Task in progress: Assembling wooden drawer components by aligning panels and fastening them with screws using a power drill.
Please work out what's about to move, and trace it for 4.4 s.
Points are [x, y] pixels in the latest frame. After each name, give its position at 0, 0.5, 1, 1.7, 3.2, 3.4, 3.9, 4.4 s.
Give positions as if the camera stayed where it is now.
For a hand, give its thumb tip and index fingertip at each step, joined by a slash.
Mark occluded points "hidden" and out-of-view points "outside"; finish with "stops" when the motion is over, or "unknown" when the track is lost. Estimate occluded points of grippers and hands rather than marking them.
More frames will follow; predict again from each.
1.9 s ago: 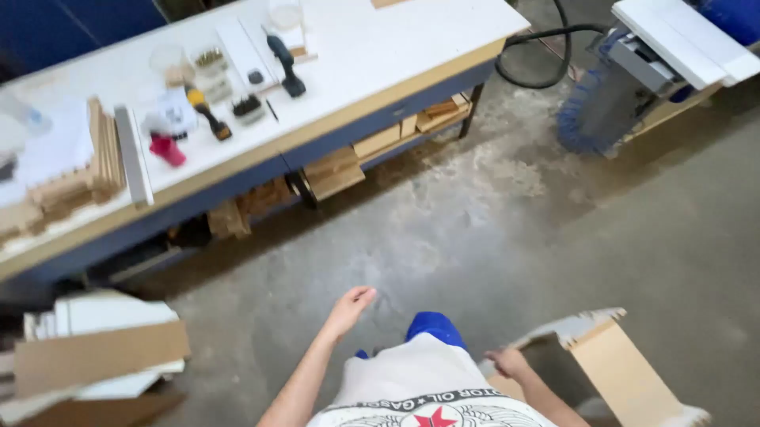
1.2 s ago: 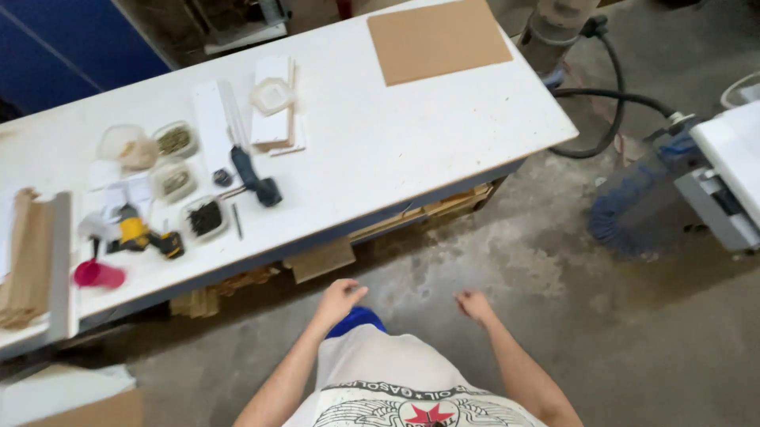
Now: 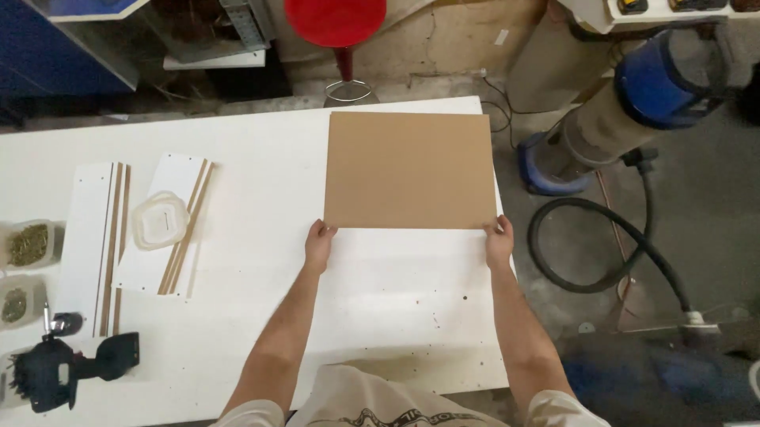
translucent plastic lids: [159, 221] [159, 221] [160, 222] [128, 202] [79, 248] stops
white grooved drawer panel: [160, 225] [160, 225] [160, 225] [160, 225] [184, 262] [257, 311] [319, 327] [296, 334]
left hand: [337, 223]/[319, 220] [346, 244]/[332, 236] [194, 242]/[147, 231] [142, 199]/[103, 181] [124, 259]/[191, 242] [221, 309]/[241, 277] [286, 356]/[279, 348] [256, 367]/[245, 379]
right hand: [485, 222]/[502, 216] [471, 219]/[478, 215] [296, 335]/[301, 328] [282, 323]/[297, 326] [270, 297]/[275, 304] [244, 347]/[251, 343] [304, 342]/[336, 317] [271, 407]/[271, 380]

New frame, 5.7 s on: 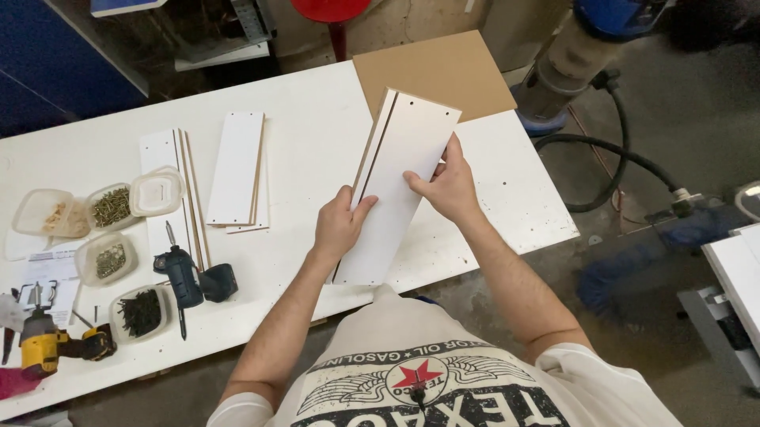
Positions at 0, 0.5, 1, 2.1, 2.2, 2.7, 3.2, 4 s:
white grooved drawer panel: [393, 186] [394, 187] [378, 184] [449, 195] [452, 197] [448, 196] [455, 195] [464, 196]
left hand: [372, 196]/[355, 211] [373, 195]/[354, 209] [356, 185]/[343, 203] [373, 243]/[368, 234] [368, 254]/[363, 246] [373, 259]/[368, 253] [352, 287]/[346, 283] [52, 339]/[7, 344]
right hand: [406, 175]/[446, 125] [403, 173]/[448, 123] [402, 210]/[399, 228] [448, 212]/[460, 206] [450, 211]/[462, 206] [446, 207]/[457, 200] [437, 184]/[454, 161] [199, 307]/[210, 272]

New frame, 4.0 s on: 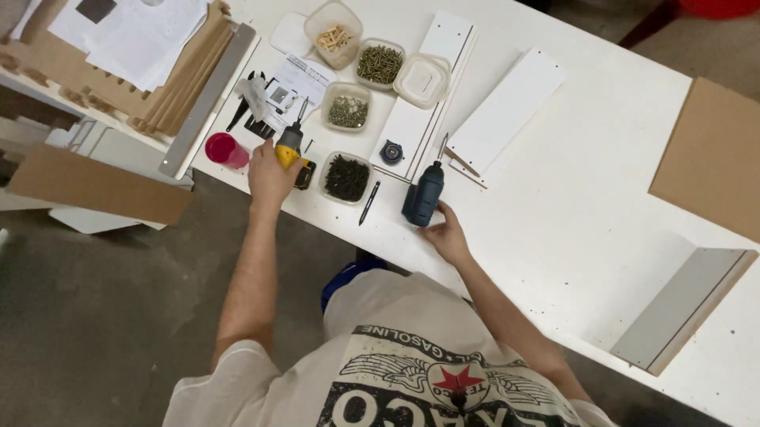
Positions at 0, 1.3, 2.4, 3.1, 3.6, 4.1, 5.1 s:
white grooved drawer panel: [684, 310] [684, 310] [684, 310] [684, 310] [652, 289] [564, 287] [555, 273]
yellow cordless drill: [289, 152] [342, 244] [406, 213] [413, 214] stops
dark blue cordless drill: [424, 196] [450, 162] stops
left hand: [301, 163]/[270, 141] [353, 251]/[331, 233] [352, 182]/[357, 176] [343, 155]/[341, 151] [335, 166]/[334, 170] [342, 176]/[341, 177] [356, 167]/[349, 166]
right hand: [415, 228]/[436, 201] [348, 282]/[362, 239] [391, 226]/[416, 215] [718, 349]/[722, 318] [651, 298]/[647, 293] [570, 289]/[570, 278] [483, 266]/[488, 262]

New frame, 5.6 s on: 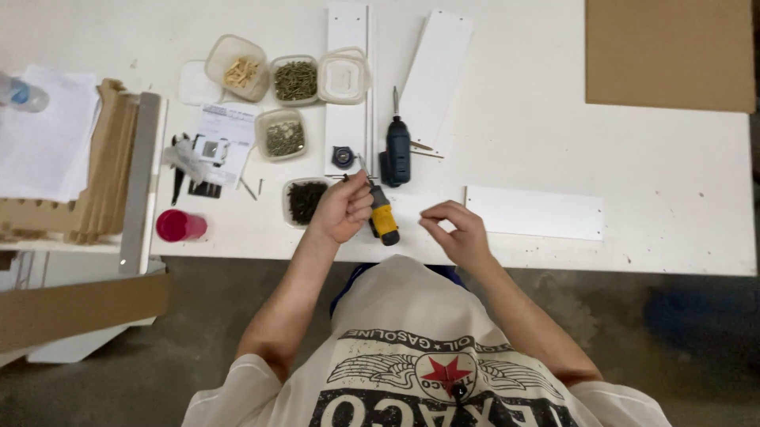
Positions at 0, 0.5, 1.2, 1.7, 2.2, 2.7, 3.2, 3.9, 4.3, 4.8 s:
black screw: hidden [497, 219] [593, 202] stops
black screw: hidden hidden hidden hidden [547, 226] [592, 227] stops
left hand: [367, 171]/[352, 189] [507, 208]/[493, 216] [515, 196]/[514, 202] [515, 199]/[511, 202] [560, 227]/[554, 232] [542, 219]/[541, 215] [554, 214]/[552, 214] [465, 212]/[456, 211] stops
right hand: [420, 221]/[421, 214] [516, 227]/[516, 220] [606, 203]/[604, 199] [603, 201]/[606, 212] [567, 228]/[565, 222] [607, 229]/[605, 227] [608, 215]/[610, 237] [479, 196]/[475, 191] [465, 192]/[464, 191] [459, 192]/[470, 190]

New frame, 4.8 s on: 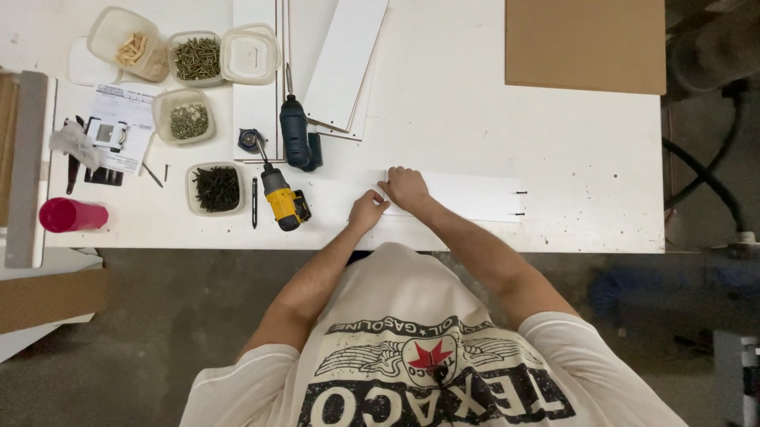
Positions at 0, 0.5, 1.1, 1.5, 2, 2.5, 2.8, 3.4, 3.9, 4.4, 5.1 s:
left hand: [389, 203]/[381, 203] [370, 201]/[386, 214] [380, 212]/[385, 198] [386, 213]/[385, 200] [380, 193]/[382, 182] [393, 183]/[392, 180] [395, 183]/[393, 180] [397, 185]/[395, 181] [396, 188]/[399, 183] [398, 198]/[396, 172] [395, 199]/[394, 171]
right hand: [383, 183]/[395, 181] [377, 240]/[374, 230] [389, 209]/[389, 204] [384, 207]/[390, 205] [518, 190]/[523, 188] [529, 191]/[531, 193] [526, 187]/[531, 197] [525, 210]/[538, 215] [526, 210]/[531, 220] [524, 191]/[530, 196] [451, 184]/[463, 176]

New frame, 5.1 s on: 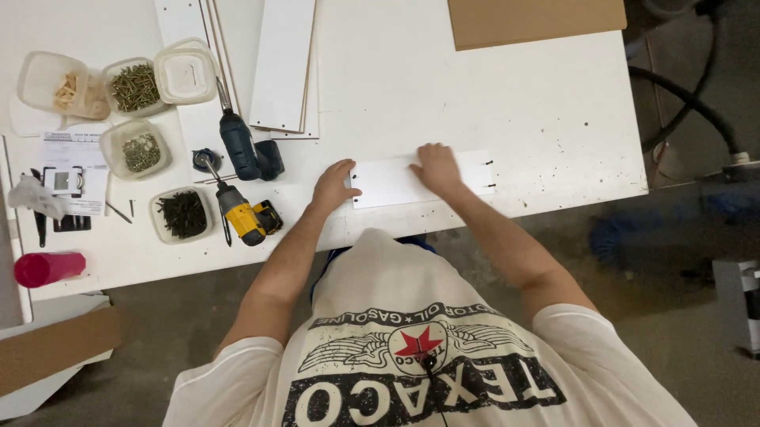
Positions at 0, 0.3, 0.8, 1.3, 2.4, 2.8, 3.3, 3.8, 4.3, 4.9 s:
white grooved drawer panel: [422, 179] [422, 179] [422, 179] [422, 179] [422, 179] [420, 182] [462, 180] [475, 177] [481, 175] [504, 165]
black screw: [488, 163] [488, 163] [488, 163] [488, 163] [490, 166] [490, 167] [516, 159] [543, 150] [543, 150] [551, 150]
black screw: [490, 185] [490, 185] [490, 185] [490, 185] [490, 185] hidden hidden hidden [529, 156] [533, 158]
black screw: [356, 200] [356, 200] [356, 200] [356, 200] [356, 200] [373, 208] [394, 217] [417, 227] [417, 226] hidden
left hand: [358, 193]/[352, 165] [358, 193]/[352, 166] [361, 192]/[354, 165] [357, 191]/[355, 164] [358, 195]/[350, 166] [389, 196]/[389, 157] [430, 201]/[426, 193] [448, 202]/[443, 192] [445, 209]/[443, 190] [483, 189]/[474, 175]
right hand: [411, 168]/[422, 157] [353, 176]/[351, 167] [352, 180]/[354, 170] [358, 204]/[364, 199] [487, 158]/[493, 165] [456, 203]/[446, 153] [492, 178]/[488, 167] [503, 174]/[497, 154] [482, 219]/[479, 221] [551, 76]/[554, 69]

